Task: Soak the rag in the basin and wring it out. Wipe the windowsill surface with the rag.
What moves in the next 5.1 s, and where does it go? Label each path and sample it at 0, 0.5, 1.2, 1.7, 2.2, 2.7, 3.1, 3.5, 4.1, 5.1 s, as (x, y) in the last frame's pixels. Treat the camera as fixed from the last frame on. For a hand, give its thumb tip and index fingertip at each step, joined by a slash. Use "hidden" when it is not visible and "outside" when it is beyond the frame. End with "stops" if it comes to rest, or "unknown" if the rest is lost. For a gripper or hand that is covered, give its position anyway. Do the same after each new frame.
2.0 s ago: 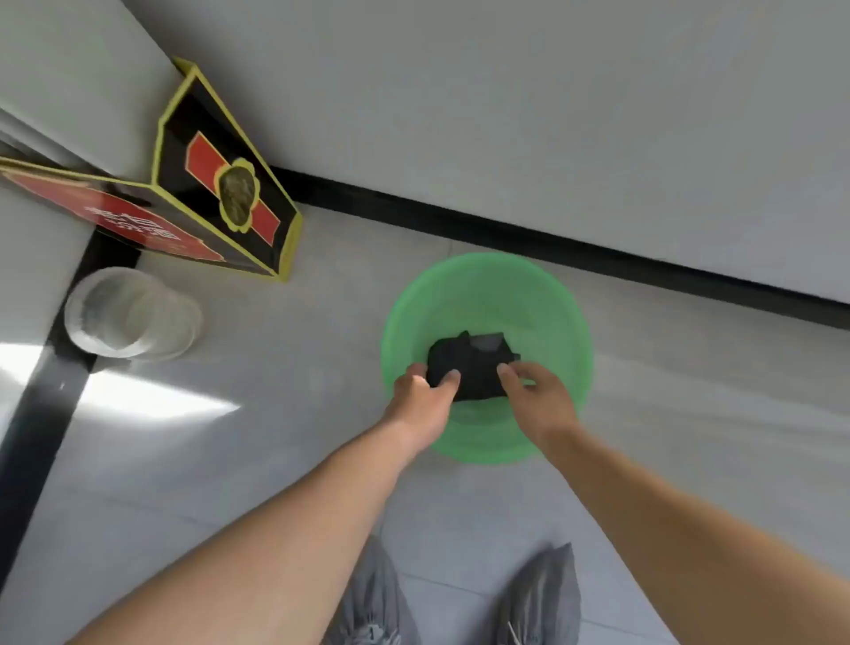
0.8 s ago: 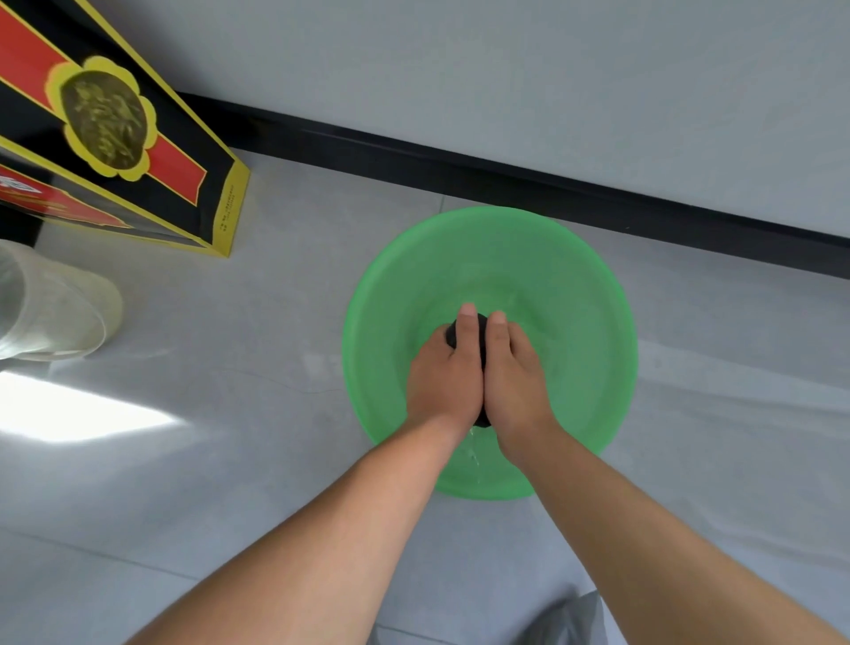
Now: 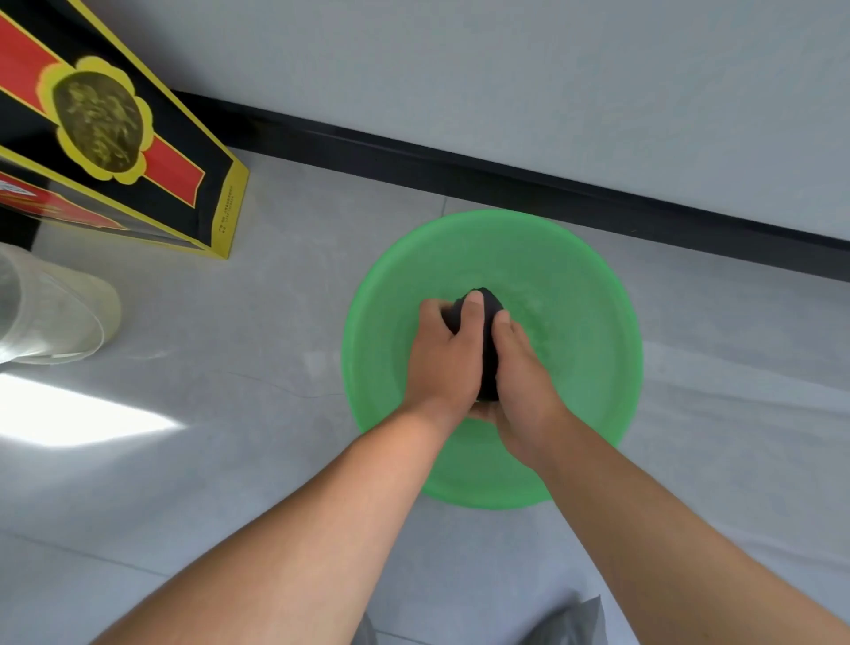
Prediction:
dark gray rag: (483, 343) (484, 351) (472, 352) (467, 346) (495, 272) hidden hidden hidden hidden hidden
left hand: (476, 291)/(469, 310) (471, 283)/(487, 320) (456, 312)/(476, 355) (454, 290)/(446, 331) unknown
right hand: (497, 314)/(470, 315) (482, 289)/(459, 322) (469, 329)/(466, 345) (482, 308)/(472, 316) (628, 79)/(593, 124) unknown

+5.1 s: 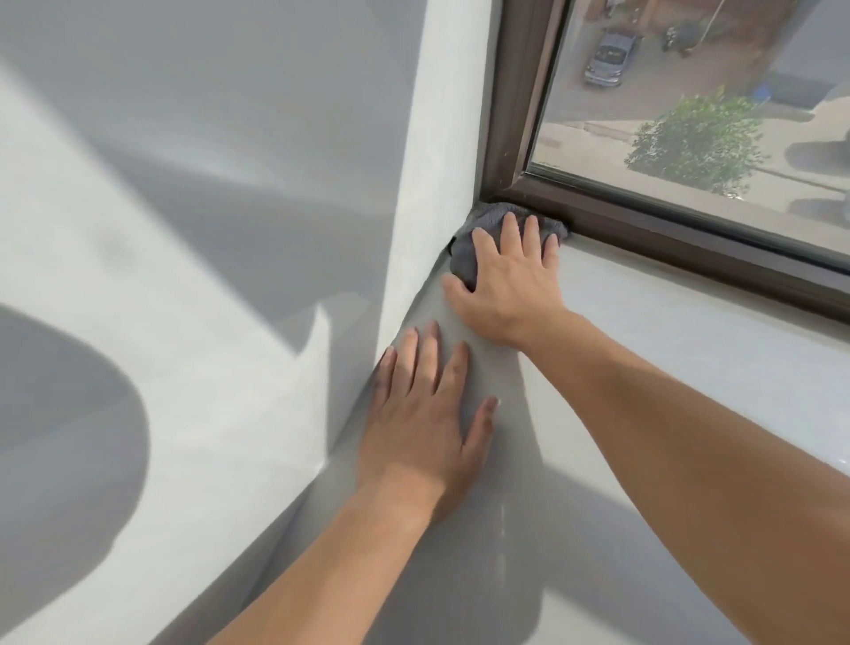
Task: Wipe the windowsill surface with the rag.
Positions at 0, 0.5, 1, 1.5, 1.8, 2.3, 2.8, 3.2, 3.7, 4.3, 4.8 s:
dark gray rag: (502, 242) (536, 258) (486, 272) (459, 296) (595, 356) (581, 390) (554, 440) (563, 497) (569, 555) (465, 543) outside
left hand: (488, 395)/(458, 331) (468, 430)/(450, 379) (467, 460)/(441, 392) (417, 513)/(409, 446) (428, 517)/(411, 448) (387, 602)/(380, 524) outside/(351, 543) outside/(327, 559) outside/(302, 580) outside/(259, 615) outside
right hand: (452, 275)/(480, 230) (484, 287)/(507, 241) (454, 310)/(467, 259) (416, 339)/(430, 286) (541, 391)/(569, 340) (518, 419)/(546, 362) (489, 474)/(520, 413) (506, 538)/(545, 466) (506, 600)/(548, 518) (393, 598)/(433, 503) outside

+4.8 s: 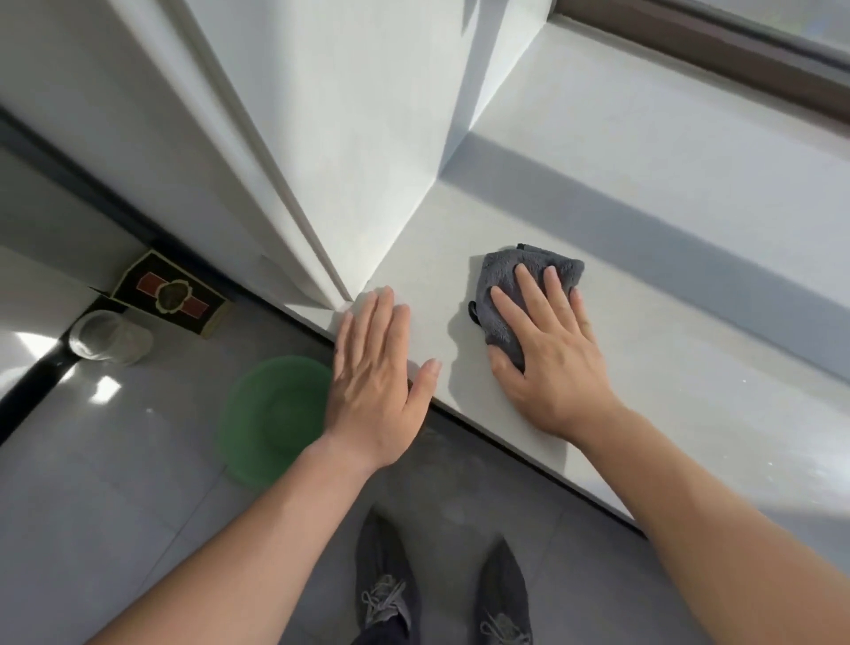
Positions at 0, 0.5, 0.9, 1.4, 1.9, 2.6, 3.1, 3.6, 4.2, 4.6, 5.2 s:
dark gray rag: (523, 298) (574, 219) (553, 175) (432, 226) (492, 238) (637, 122) (727, 30) (742, 38) outside (812, 140) (818, 195)
left hand: (432, 357)/(401, 303) (557, 380)/(501, 339) (591, 377)/(523, 340) (623, 384)/(554, 352) (660, 403)/(589, 370) (644, 279)/(590, 251) (637, 179)/(602, 146) (658, 182)/(620, 148) (681, 203)/(643, 165) (677, 209)/(639, 173) (643, 241)/(619, 203)
right hand: (493, 347)/(496, 291) (548, 267)/(536, 217) (542, 220)/(525, 174) (467, 267)/(410, 234) (533, 280)/(460, 246) (620, 173)/(603, 131) (692, 53)/(696, 28) (708, 61)/(718, 35) (799, 131)/(819, 109) (765, 167)/(785, 135) (763, 210)/(791, 185)

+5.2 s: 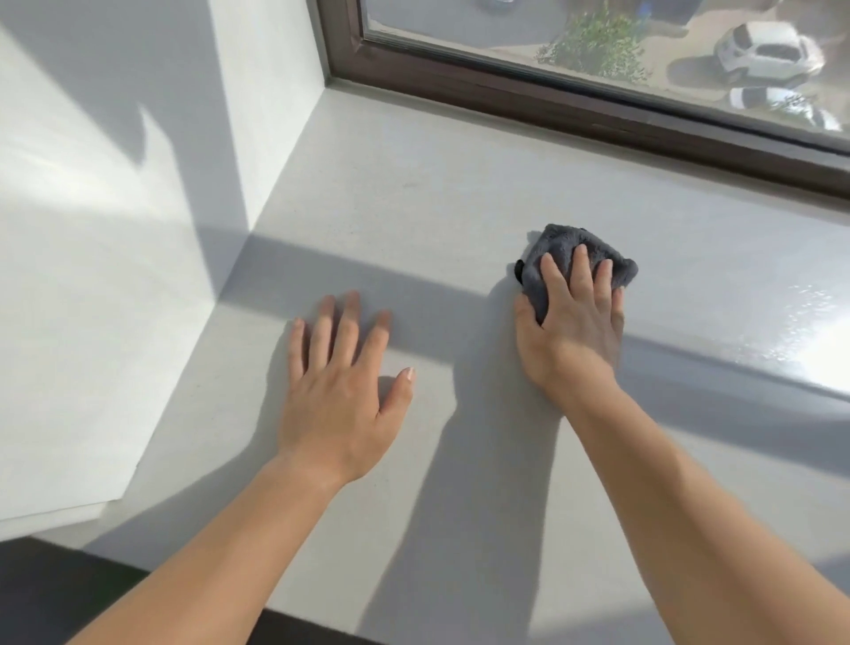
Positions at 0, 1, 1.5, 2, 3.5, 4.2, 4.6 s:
dark gray rag: (571, 267) (532, 330) (467, 351) (390, 433) (490, 457) (661, 371) (680, 316)
left hand: (400, 366)/(380, 316) (352, 416)/(347, 360) (329, 406)/(324, 359) (270, 466)/(287, 399) (416, 487)/(411, 410) (468, 417)/(452, 371) (491, 414)/(466, 363)
right hand: (525, 292)/(551, 256) (481, 363)/(503, 316) (421, 389)/(445, 338) (343, 480)/(371, 417) (458, 516)/(473, 444) (595, 387)/(628, 347) (630, 341)/(658, 302)

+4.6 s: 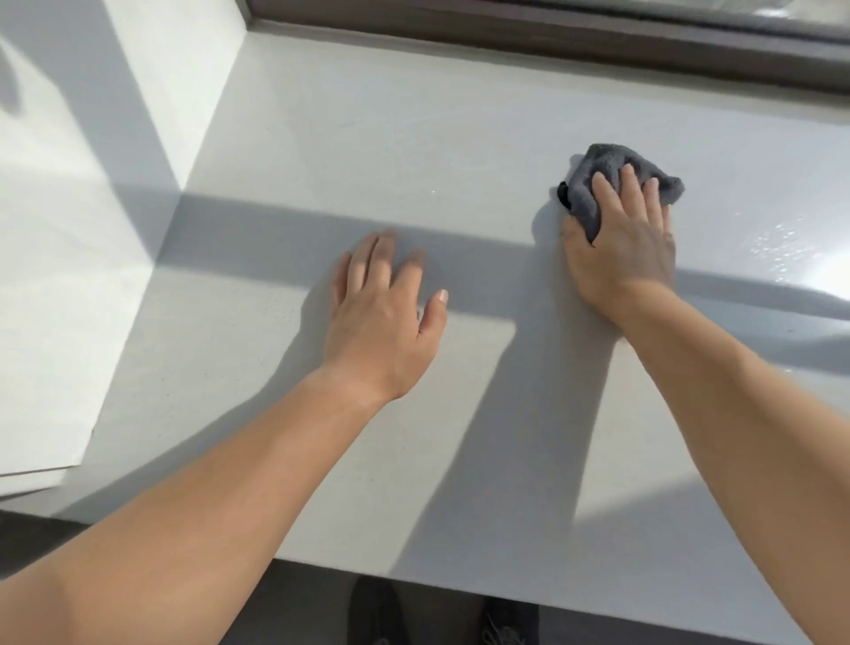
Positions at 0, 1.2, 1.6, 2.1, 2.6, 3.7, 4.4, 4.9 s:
dark gray rag: (616, 188) (539, 34) (638, 40) (599, 95) (599, 140) (658, 257) (598, 428) (700, 474)
left hand: (436, 291)/(415, 256) (479, 182)/(445, 139) (568, 226)/(527, 190) (553, 246)/(507, 204) (537, 249)/(495, 207) (480, 361)/(463, 295) (472, 364)/(454, 299) (483, 352)/(463, 306)
right hand: (570, 218)/(598, 181) (508, 72)/(511, 36) (600, 70)/(605, 44) (577, 128)/(575, 87) (584, 187)/(582, 138) (601, 287)/(627, 240) (571, 488)/(581, 414) (664, 527)/(676, 447)

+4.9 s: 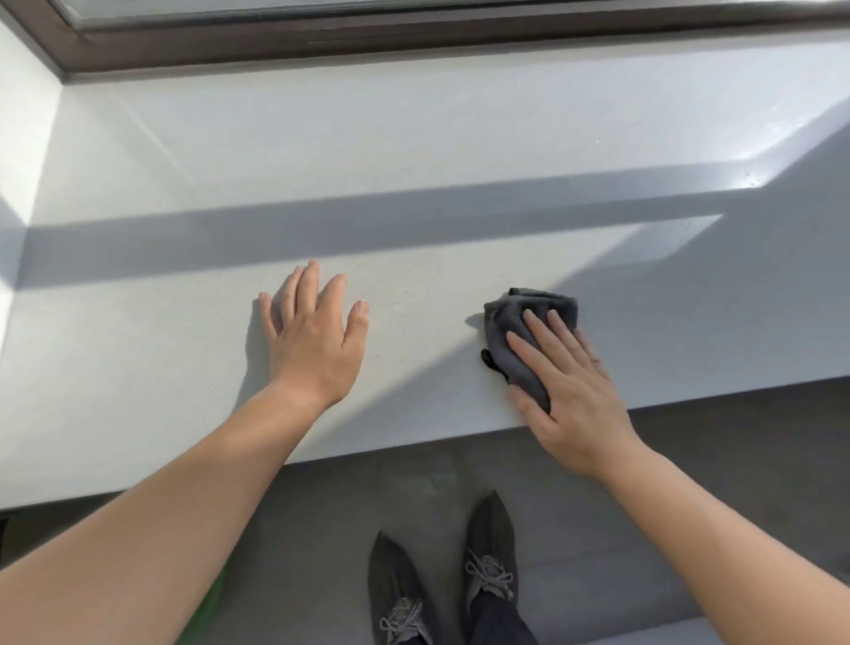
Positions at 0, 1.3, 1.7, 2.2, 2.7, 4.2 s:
dark gray rag: (529, 342) (509, 124) (459, 98) (500, 61) (569, 61) (566, 244)
left hand: (354, 303)/(339, 277) (430, 185)/(404, 152) (435, 164)/(404, 140) (439, 166)/(407, 145) (438, 164)/(415, 144) (485, 208)/(455, 178)
right hand: (513, 385)/(514, 331) (494, 155)/(494, 119) (456, 125)/(449, 91) (487, 87)/(487, 61) (548, 84)/(554, 60) (564, 290)/(549, 249)

